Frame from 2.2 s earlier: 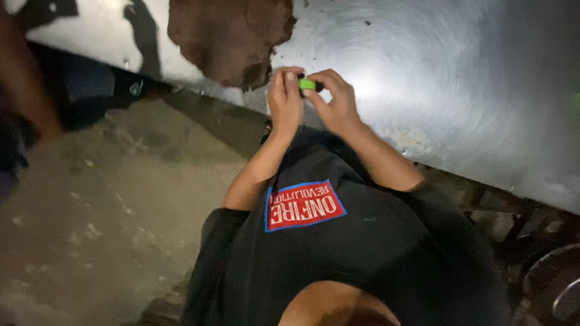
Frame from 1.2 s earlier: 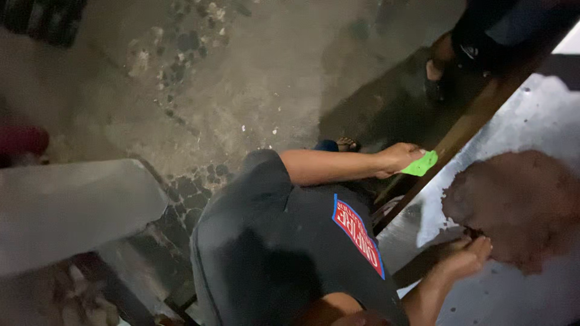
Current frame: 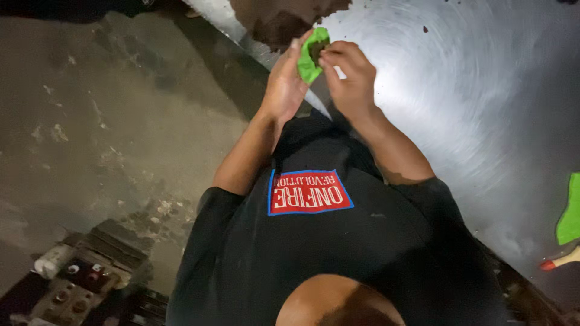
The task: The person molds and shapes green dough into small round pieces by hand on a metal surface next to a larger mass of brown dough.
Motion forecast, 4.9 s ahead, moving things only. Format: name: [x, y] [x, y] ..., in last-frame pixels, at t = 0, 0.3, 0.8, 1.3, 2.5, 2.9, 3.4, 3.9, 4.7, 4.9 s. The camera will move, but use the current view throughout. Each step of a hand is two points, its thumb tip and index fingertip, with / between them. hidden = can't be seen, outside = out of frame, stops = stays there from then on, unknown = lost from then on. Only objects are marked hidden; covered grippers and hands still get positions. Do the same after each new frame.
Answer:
small green dough piece: [312, 56] [322, 62] [328, 73] [335, 65] [331, 105] [353, 93] [397, 71] [394, 77] hidden hidden
small brown dough lump: [317, 51] [322, 62] [320, 67] hidden hidden hidden hidden hidden hidden hidden
left hand: [293, 43]/[314, 31] [315, 60]/[323, 40] [301, 61]/[333, 50] [326, 85]/[318, 47] [314, 65]/[327, 84] [347, 44]/[364, 68] [330, 62]/[328, 67] [337, 67]/[337, 59] [326, 90]/[327, 81] [328, 83]/[328, 76]
right hand: [324, 60]/[323, 53] [348, 56]/[347, 32] [327, 95]/[328, 84] [334, 77]/[345, 70] [332, 123]/[342, 106] [358, 125]/[366, 102] [410, 54]/[416, 46] [396, 46]/[398, 44] unknown

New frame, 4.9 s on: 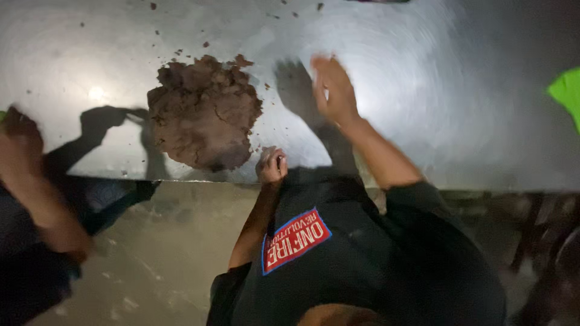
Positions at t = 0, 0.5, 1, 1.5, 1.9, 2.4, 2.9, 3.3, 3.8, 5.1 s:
scored green dough slab: [567, 93] [537, 105] [518, 113] [504, 119] [521, 125] [412, 128] [331, 73] stops
small green dough piece: hidden hidden hidden hidden hidden hidden hidden [288, 149] [276, 200] [243, 170]
left hand: [284, 155]/[280, 150] [270, 130]/[267, 123] [402, 88]/[401, 81] [447, 95]/[438, 81] [483, 118]/[472, 107] [384, 124]/[373, 106] [289, 87]/[268, 76] [286, 146]/[284, 139] [256, 206]/[263, 188] [224, 173]/[235, 159]
right hand: [318, 78]/[315, 65] [415, 145]/[412, 141] [467, 135]/[465, 133] unknown

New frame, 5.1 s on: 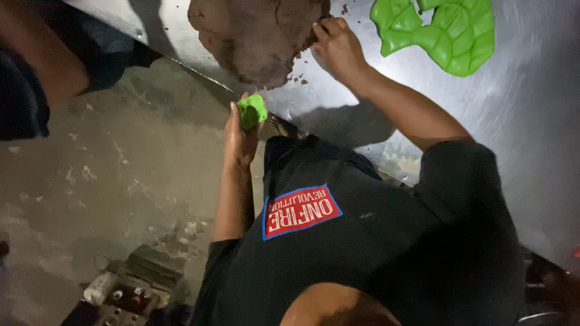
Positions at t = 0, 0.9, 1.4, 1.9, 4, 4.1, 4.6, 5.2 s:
scored green dough slab: [440, 31] [440, 31] [440, 31] [440, 31] [440, 31] [440, 31] [440, 31] [451, 34]
small green dough piece: [252, 111] [285, 100] [286, 105] [284, 128] hidden [361, 100] [359, 69] hidden
left hand: [230, 104]/[247, 93] [278, 98]/[286, 75] [257, 104]/[293, 89] [299, 176]/[265, 126] [298, 93]/[300, 81] [300, 92]/[303, 79] [336, 37]/[331, 29] [351, 60]/[346, 47]
right hand: [319, 45]/[317, 30] [302, 103]/[302, 87] [284, 130]/[285, 123] [297, 143]/[301, 141] [337, 68]/[348, 46] [345, 63]/[357, 40] [367, 76]/[365, 61] [391, 11]/[387, 5]

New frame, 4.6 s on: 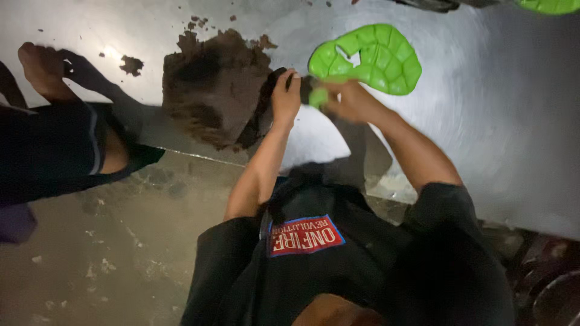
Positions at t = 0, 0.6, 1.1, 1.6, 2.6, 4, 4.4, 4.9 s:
scored green dough slab: [370, 59] [379, 52] [350, 80] stops
small green dough piece: hidden [317, 78] [268, 177] [252, 164] [240, 146] [251, 155] [260, 149] [266, 197]
left hand: [297, 76]/[292, 71] [316, 91]/[309, 82] [261, 176]/[259, 166] [224, 159]/[240, 161] [221, 147]/[237, 135] [249, 161]/[242, 140] [252, 171]/[237, 147] [247, 190]/[254, 180]
right hand: [327, 101]/[322, 90] [325, 48]/[321, 44] [281, 171]/[273, 152] [240, 171]/[250, 165] [279, 84]/[277, 82] [259, 164]/[262, 146] [274, 155]/[268, 149] [273, 192]/[272, 182]

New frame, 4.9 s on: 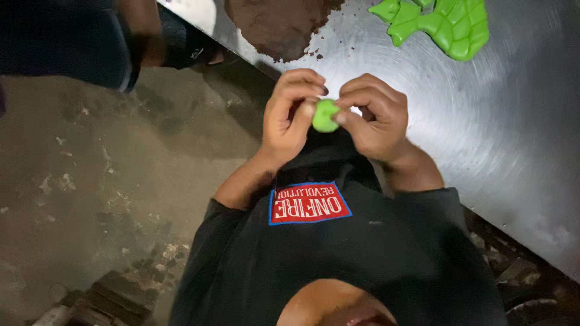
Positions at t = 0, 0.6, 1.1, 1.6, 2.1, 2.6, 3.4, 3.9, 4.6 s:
small green dough piece: [325, 116] [332, 88] [359, 83] [361, 84] [391, 20] hidden hidden hidden hidden
small green dough piece: hidden hidden hidden hidden hidden [383, 50] [311, 104] [297, 102] [284, 76]
left hand: [310, 101]/[317, 96] [317, 47]/[343, 66] [310, 73]/[316, 77] [308, 71]/[312, 63] [376, 30]/[376, 21] [375, 44]/[377, 34] [300, 94]/[304, 93] [264, 71]/[278, 84] [277, 98]/[272, 76]
right hand: [334, 113]/[340, 100] [335, 92]/[336, 79] [364, 76]/[364, 75] [351, 54]/[353, 41] [391, 30]/[391, 8] outside [312, 105]/[313, 89] [290, 86]/[300, 87] [344, 29]/[338, 10]

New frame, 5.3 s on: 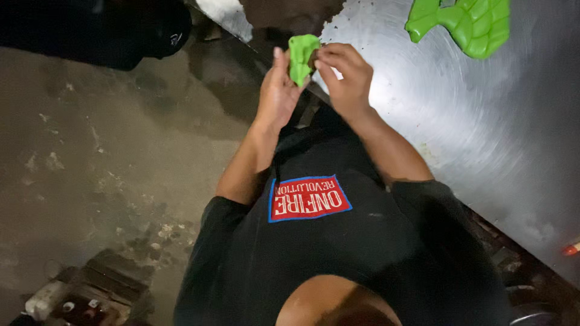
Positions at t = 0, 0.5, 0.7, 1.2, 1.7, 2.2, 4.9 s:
small green dough piece: [302, 58] [302, 68] [296, 61] [314, 79] [341, 61] [328, 117] hidden
left hand: [275, 53]/[303, 46] [295, 69]/[303, 58] [275, 61]/[299, 56] [310, 91]/[319, 65] [313, 110]/[321, 67] [315, 98]/[318, 98] [387, 43]/[383, 24]
right hand: [317, 63]/[317, 55] [318, 54]/[321, 52] [297, 88]/[299, 79] [327, 91]/[346, 60] [336, 76]/[344, 63] [333, 116]/[342, 96] outside

